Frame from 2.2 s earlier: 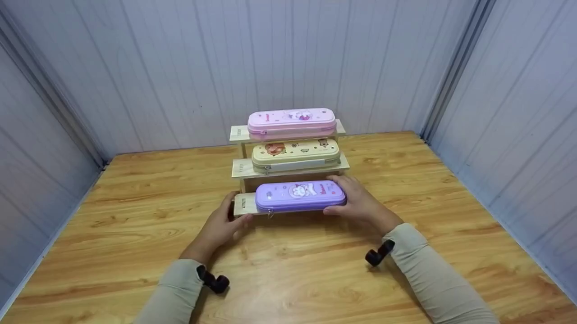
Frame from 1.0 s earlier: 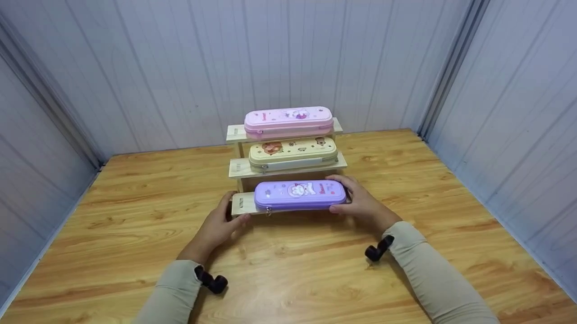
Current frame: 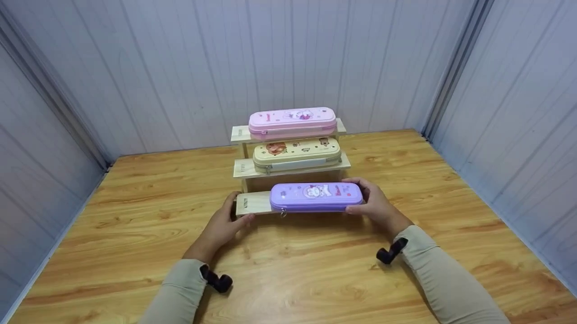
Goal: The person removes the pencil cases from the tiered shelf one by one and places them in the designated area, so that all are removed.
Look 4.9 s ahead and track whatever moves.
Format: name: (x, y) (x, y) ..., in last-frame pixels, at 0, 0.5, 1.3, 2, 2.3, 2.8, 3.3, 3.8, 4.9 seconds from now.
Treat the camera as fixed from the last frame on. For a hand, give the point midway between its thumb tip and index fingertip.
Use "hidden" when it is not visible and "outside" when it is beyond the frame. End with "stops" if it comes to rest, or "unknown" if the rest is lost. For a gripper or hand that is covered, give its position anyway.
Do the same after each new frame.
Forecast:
purple pencil case: (316, 196) (332, 195) (357, 196) (375, 195) (383, 193) (388, 190) (389, 188) (389, 185) (379, 182)
right hand: (341, 192) (357, 192) (382, 195) (401, 196) (406, 192) (413, 190) (414, 189) (413, 187) (395, 185)

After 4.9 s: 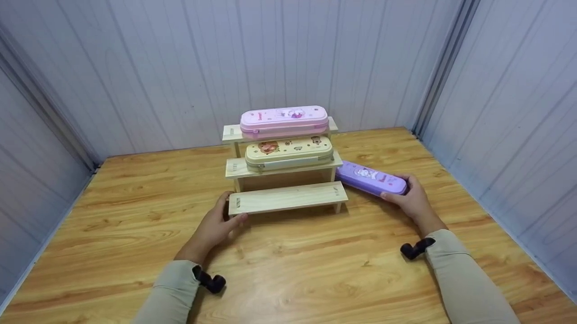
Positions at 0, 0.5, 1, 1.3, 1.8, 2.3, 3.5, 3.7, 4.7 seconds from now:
purple pencil case: (371, 179) (365, 176) (361, 177) (360, 178) (357, 180) (351, 181) (348, 187) stops
right hand: (387, 182) (379, 183) (371, 187) (368, 191) (361, 194) (351, 200) (346, 167) (339, 160) (319, 151)

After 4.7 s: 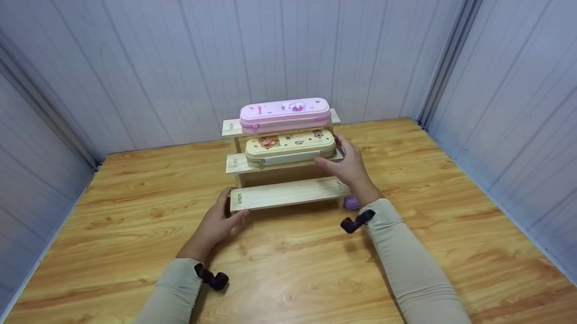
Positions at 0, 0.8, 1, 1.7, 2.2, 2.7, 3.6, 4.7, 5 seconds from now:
cream yellow pencil case: (290, 147) (287, 148) (287, 149) (288, 153) (288, 154) (289, 154) (307, 159) (333, 163) (341, 162)
right hand: (322, 144) (319, 145) (319, 145) (316, 148) (315, 150) (317, 153) (331, 160) (357, 166) (365, 165)

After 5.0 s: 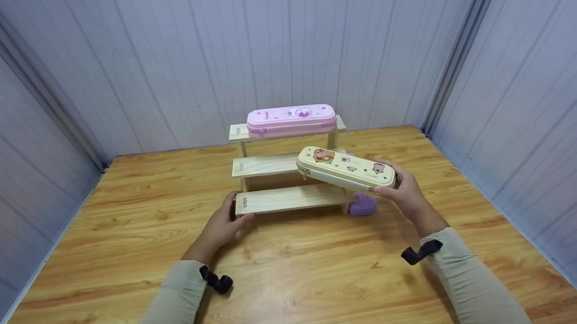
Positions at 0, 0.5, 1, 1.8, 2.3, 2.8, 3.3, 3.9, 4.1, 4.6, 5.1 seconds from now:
cream yellow pencil case: (346, 168) (358, 168) (368, 169) (391, 164) (399, 160) (404, 161) (404, 165) (401, 169) (400, 171) (395, 172) (388, 171)
right hand: (370, 172) (384, 172) (394, 172) (416, 171) (423, 169) (425, 169) (422, 173) (418, 173) (417, 173) (410, 175) (400, 180)

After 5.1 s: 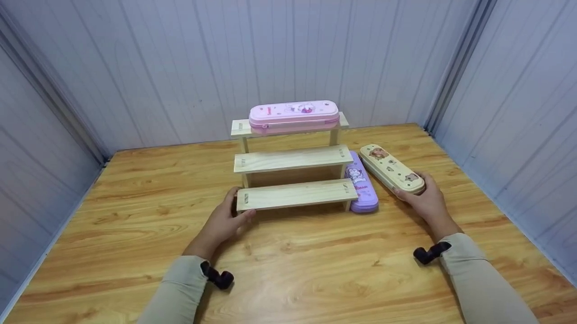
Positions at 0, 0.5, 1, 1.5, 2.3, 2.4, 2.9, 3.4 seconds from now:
cream yellow pencil case: (391, 169) (388, 171) (385, 172) (384, 172) (379, 173) stops
right hand: (402, 178) (397, 183) (390, 185) (389, 186) (382, 158) (378, 150) (357, 123) (339, 110)

